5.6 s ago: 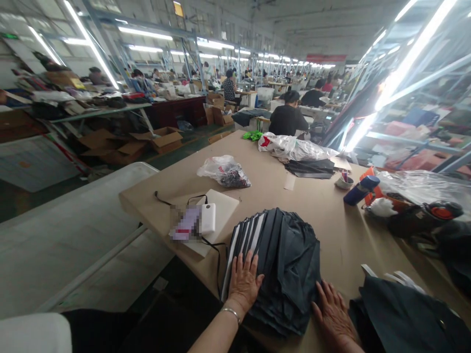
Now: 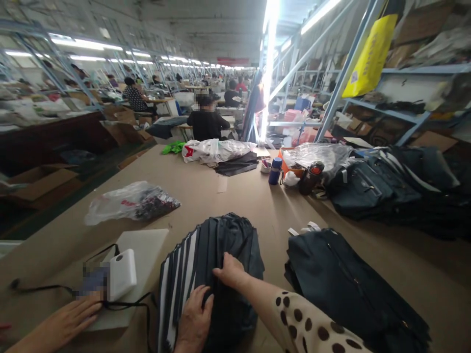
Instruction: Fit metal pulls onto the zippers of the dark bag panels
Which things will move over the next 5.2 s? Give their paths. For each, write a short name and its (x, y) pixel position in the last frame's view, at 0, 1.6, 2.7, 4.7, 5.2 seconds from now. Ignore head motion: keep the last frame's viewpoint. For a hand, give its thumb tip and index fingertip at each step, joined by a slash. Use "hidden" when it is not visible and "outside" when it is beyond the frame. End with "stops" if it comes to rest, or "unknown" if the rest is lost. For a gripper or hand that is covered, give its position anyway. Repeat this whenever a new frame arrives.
dark zippered bag panel: (237, 267) (245, 324) outside (223, 293) (271, 243)
left hand: (209, 295)/(209, 288) (246, 307)/(244, 281) (167, 334)/(160, 339) (167, 269)/(172, 262) (201, 289)/(201, 281)
right hand: (215, 269)/(222, 255) (242, 283)/(234, 278) (242, 291)/(240, 287) (254, 249)/(263, 255) (277, 214)/(270, 218)

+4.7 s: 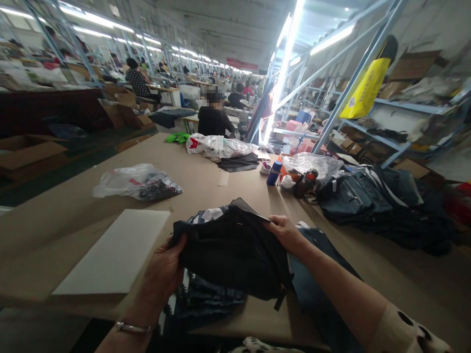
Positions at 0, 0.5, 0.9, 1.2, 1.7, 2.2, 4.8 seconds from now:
dark zippered bag panel: (235, 253) (271, 227) (250, 241) (271, 256) (331, 280) (331, 280) hidden
dark zippered bag panel: (213, 304) (213, 304) (213, 304) (213, 304) (213, 304) (237, 253) (323, 305)
left hand: (186, 234)/(188, 230) (210, 257)/(208, 253) (231, 256)/(229, 247) (242, 286)/(240, 293) (200, 259)/(195, 260) (210, 263)/(212, 265) (203, 261)/(197, 262)
right hand: (261, 225)/(266, 233) (279, 203)/(272, 207) (279, 219)/(274, 223) (298, 230)/(294, 218) (342, 250)/(341, 239) (218, 244)/(218, 246) (324, 254)/(321, 248)

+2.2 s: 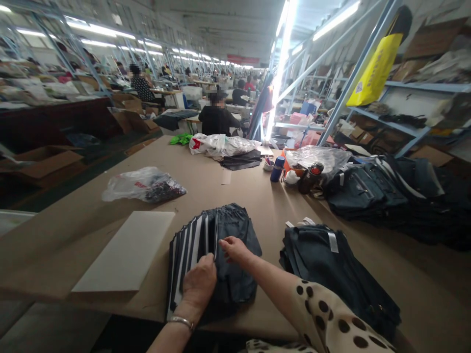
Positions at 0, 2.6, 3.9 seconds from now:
dark zippered bag panel: (237, 253) (327, 306) (337, 294)
left hand: (212, 263)/(214, 265) (207, 260)/(201, 261) (206, 257)/(204, 257)
right hand: (220, 243)/(221, 246) (329, 253)/(325, 246) (218, 257)/(224, 258)

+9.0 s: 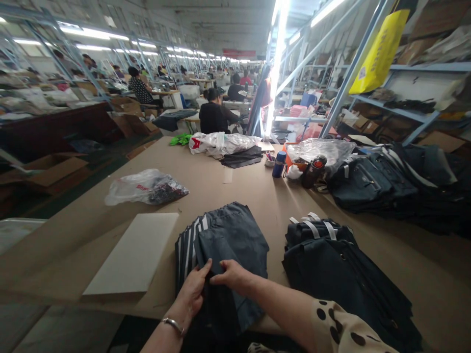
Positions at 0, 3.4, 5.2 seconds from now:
dark zippered bag panel: (234, 263) (341, 261) (341, 261)
dark zippered bag panel: hidden (234, 242) (203, 295)
left hand: (216, 258)/(215, 260) (214, 249)/(212, 251) (190, 256)/(185, 259)
right hand: (212, 282)/(212, 274) (352, 247)/(349, 236) unknown

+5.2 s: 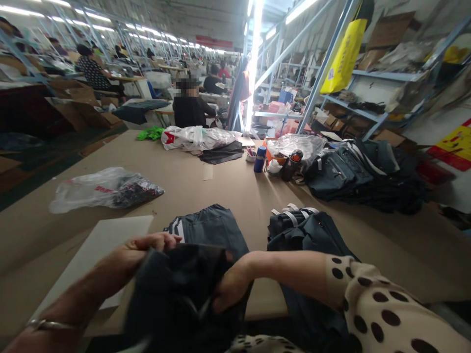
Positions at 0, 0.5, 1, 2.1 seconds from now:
dark zippered bag panel: (184, 299) (208, 282) (257, 262) (325, 272)
dark zippered bag panel: (212, 227) hidden hidden (220, 252)
left hand: (166, 261)/(160, 264) (184, 243)/(179, 247) (191, 236)/(191, 235) (196, 275)/(195, 280)

